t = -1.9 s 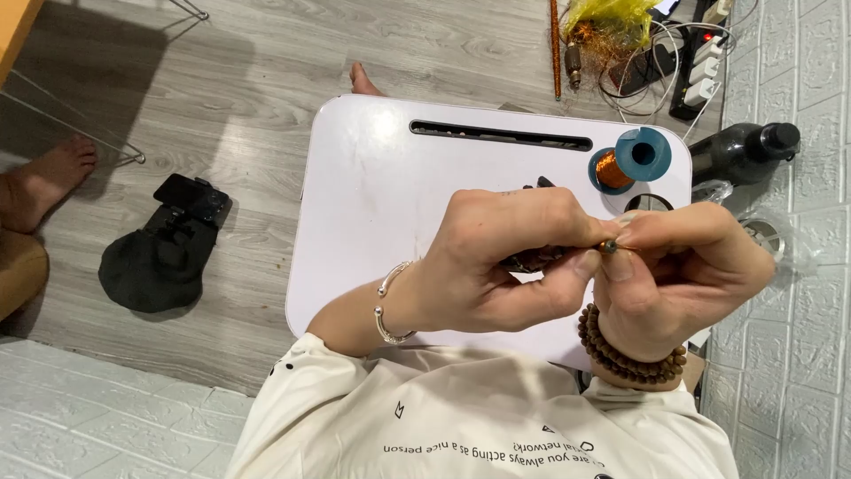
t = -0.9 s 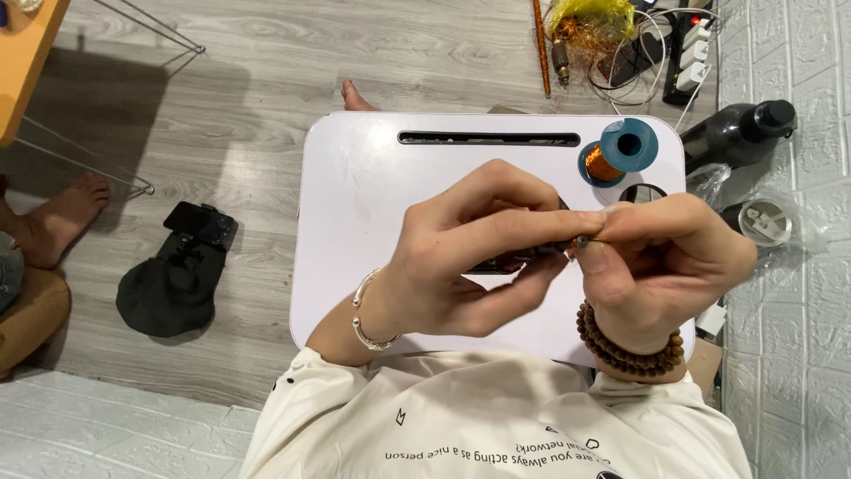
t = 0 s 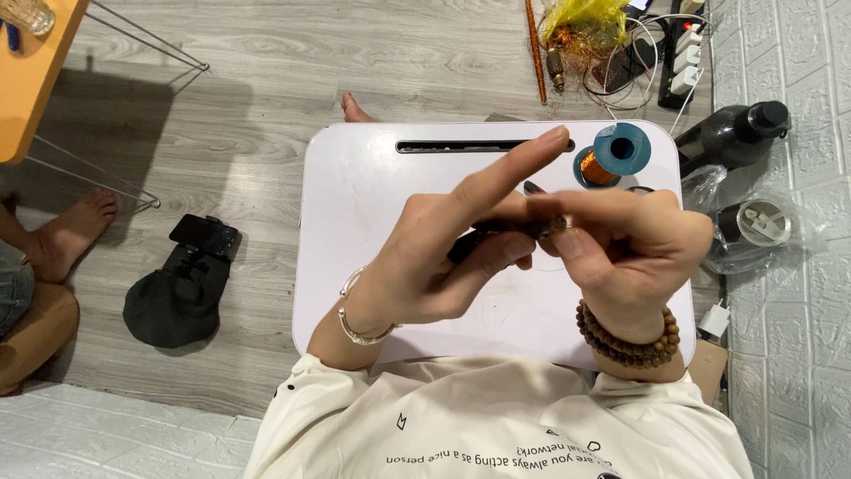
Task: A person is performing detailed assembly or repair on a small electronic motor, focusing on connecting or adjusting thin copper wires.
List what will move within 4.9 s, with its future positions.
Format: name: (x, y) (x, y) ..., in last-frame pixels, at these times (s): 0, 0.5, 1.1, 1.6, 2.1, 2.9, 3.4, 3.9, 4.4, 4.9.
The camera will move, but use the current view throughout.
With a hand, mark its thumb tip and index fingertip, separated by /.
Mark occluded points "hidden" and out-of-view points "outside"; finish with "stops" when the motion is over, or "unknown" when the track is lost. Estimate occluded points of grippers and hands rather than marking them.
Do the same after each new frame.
small motor armature with copper windings: (508, 237) (518, 208) (535, 225) (543, 222) (539, 230) (540, 228) (529, 240) (517, 241) (511, 240) (513, 235)
left hand: (521, 232)/(542, 144) (550, 225)/(545, 181) (549, 235)/(567, 206) (554, 215)/(572, 189) (549, 227)/(570, 203) (551, 233)/(569, 196) (537, 236)/(570, 208) (559, 244)/(554, 216) (538, 233)/(553, 217) (553, 236)/(547, 206)
right hand: (559, 217)/(553, 196) (574, 188)/(568, 181) (598, 207)/(608, 199) (603, 210)/(619, 206) (599, 214)/(611, 207) (593, 214)/(607, 211) (587, 223)/(601, 215) (583, 218)/(596, 214) (566, 217)/(581, 217) (573, 215)/(580, 214)

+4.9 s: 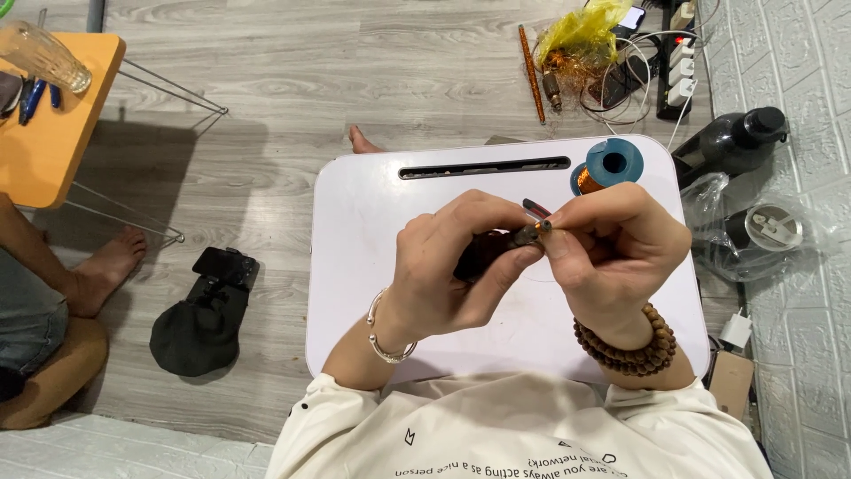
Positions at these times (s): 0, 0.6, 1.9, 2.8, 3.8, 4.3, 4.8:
small motor armature with copper windings: (495, 249) (488, 245) (481, 248) (478, 242) (484, 253) (493, 240) (479, 249)
left hand: (532, 248)/(525, 221) (512, 235)/(528, 222) (522, 247)/(528, 220) (520, 236)/(504, 220) (526, 255)/(519, 219) (520, 233)/(532, 202) (509, 240)/(530, 216)
right hand: (558, 228)/(564, 227) (545, 220)/(555, 220) (541, 227)/(548, 218) (536, 225)/(544, 220) (543, 226)/(551, 220) (551, 220)/(563, 219) (539, 230)/(558, 230)

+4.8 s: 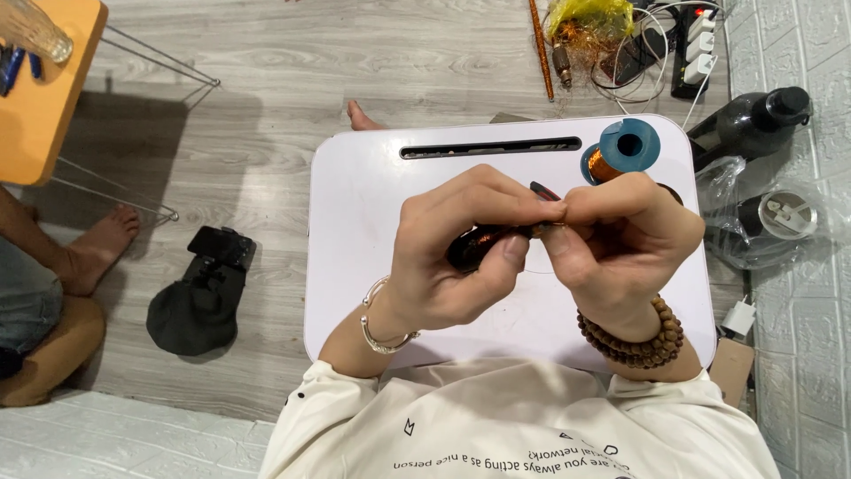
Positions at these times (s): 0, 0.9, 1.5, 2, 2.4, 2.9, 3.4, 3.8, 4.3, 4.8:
small motor armature with copper windings: (488, 243) (479, 242) (476, 247) (489, 242) (497, 226) (482, 236) (477, 243) (475, 243) (474, 250) (473, 252)
left hand: (521, 234)/(546, 208) (523, 239)/(529, 222) (515, 249)/(534, 222) (536, 241)/(549, 198) (530, 234)/(514, 182) (514, 225)/(527, 200) (514, 241)/(516, 222) (509, 242)/(516, 221) (522, 255)/(525, 226) (520, 249)/(522, 225)
right hand: (551, 221)/(572, 221) (551, 228)/(565, 217) (546, 228)/(556, 224) (558, 212)/(575, 219) (561, 202)/(572, 203) (550, 216)/(563, 212) (542, 226)/(559, 217) (538, 230)/(542, 212) (543, 240)/(554, 228) (543, 237)/(554, 225)

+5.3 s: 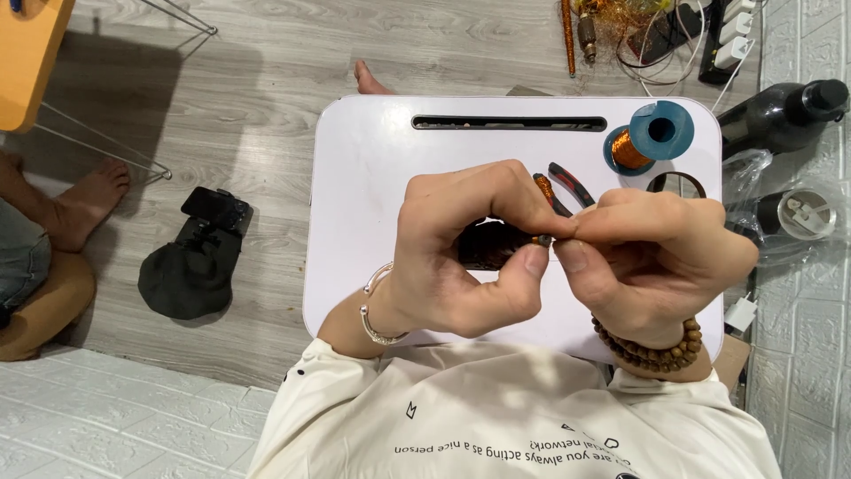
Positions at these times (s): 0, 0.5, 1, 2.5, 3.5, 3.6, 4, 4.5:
small motor armature with copper windings: (496, 243) (496, 244) (524, 230) (498, 220) (492, 189) (498, 198) (493, 212) (476, 168)
left hand: (532, 254)/(553, 229) (531, 254)/(555, 229) (551, 216)/(612, 194) (533, 209)/(578, 191) (505, 186)/(546, 154) (516, 197)/(553, 167) (522, 203)/(559, 183) (512, 145)/(538, 126)
right hand: (571, 236)/(584, 226) (571, 236)/(584, 229) (601, 212)/(623, 213) (584, 204)/(590, 190) (503, 215)/(521, 208) (512, 226)/(521, 205) (498, 220)/(536, 212) (542, 150)/(543, 150)

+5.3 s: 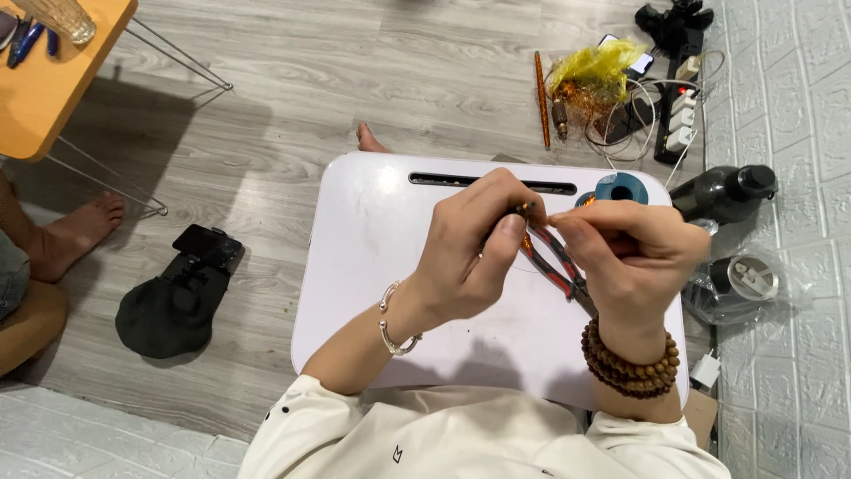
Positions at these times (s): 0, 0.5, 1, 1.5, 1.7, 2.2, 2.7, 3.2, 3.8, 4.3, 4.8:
small motor armature with copper windings: (503, 221) (517, 258) (516, 251) (532, 242) (533, 243) (532, 258) (574, 257) (572, 263) (530, 266) (523, 268) (545, 260)
left hand: (516, 214)/(534, 223) (542, 251)/(559, 264) (538, 242)/(558, 247) (531, 238)/(547, 231) (537, 245)/(550, 235) (556, 267)/(562, 241) (572, 244)/(601, 229) (575, 253)/(599, 236) (549, 262)/(565, 261) (547, 264)/(560, 259) (575, 269)/(586, 233)
right hand: (567, 217)/(567, 215) (603, 253)/(598, 247) (584, 248)/(591, 245) (560, 234)/(567, 222) (569, 240)/(578, 228) (580, 257)/(591, 251) (607, 256)/(623, 254) (604, 258)/(618, 255) (576, 266)/(589, 258) (573, 263)/(586, 258) (596, 254)/(613, 255)

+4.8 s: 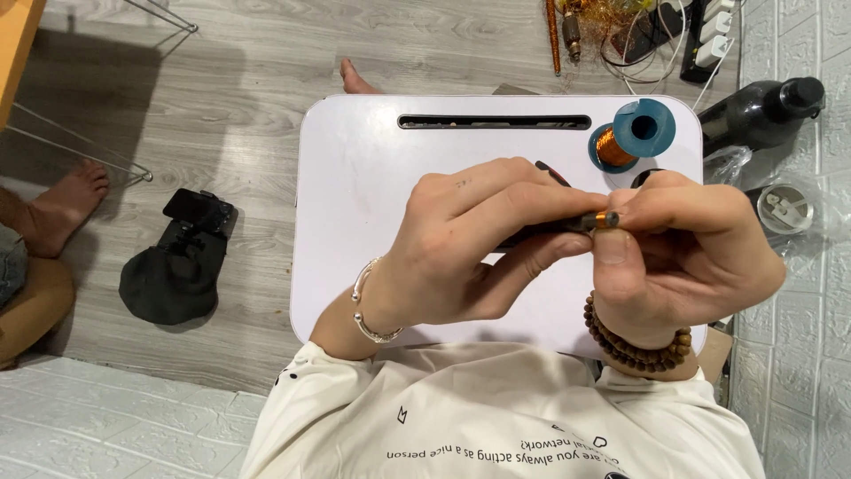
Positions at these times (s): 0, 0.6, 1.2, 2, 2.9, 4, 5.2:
small motor armature with copper windings: (548, 230) (538, 225) (571, 222) (523, 242) (513, 247) (529, 209) (518, 229)
left hand: (585, 241)/(601, 195) (571, 231)/(574, 198) (582, 231)/(611, 194) (549, 239)/(566, 236) (543, 244)/(556, 241) (559, 206)/(567, 193) (561, 242)/(552, 212)
right hand: (611, 212)/(632, 212) (608, 209)/(625, 208) (618, 215)/(637, 216) (589, 228)/(603, 223) (573, 234)/(590, 223) (592, 192)/(604, 185) (585, 208)/(600, 204)

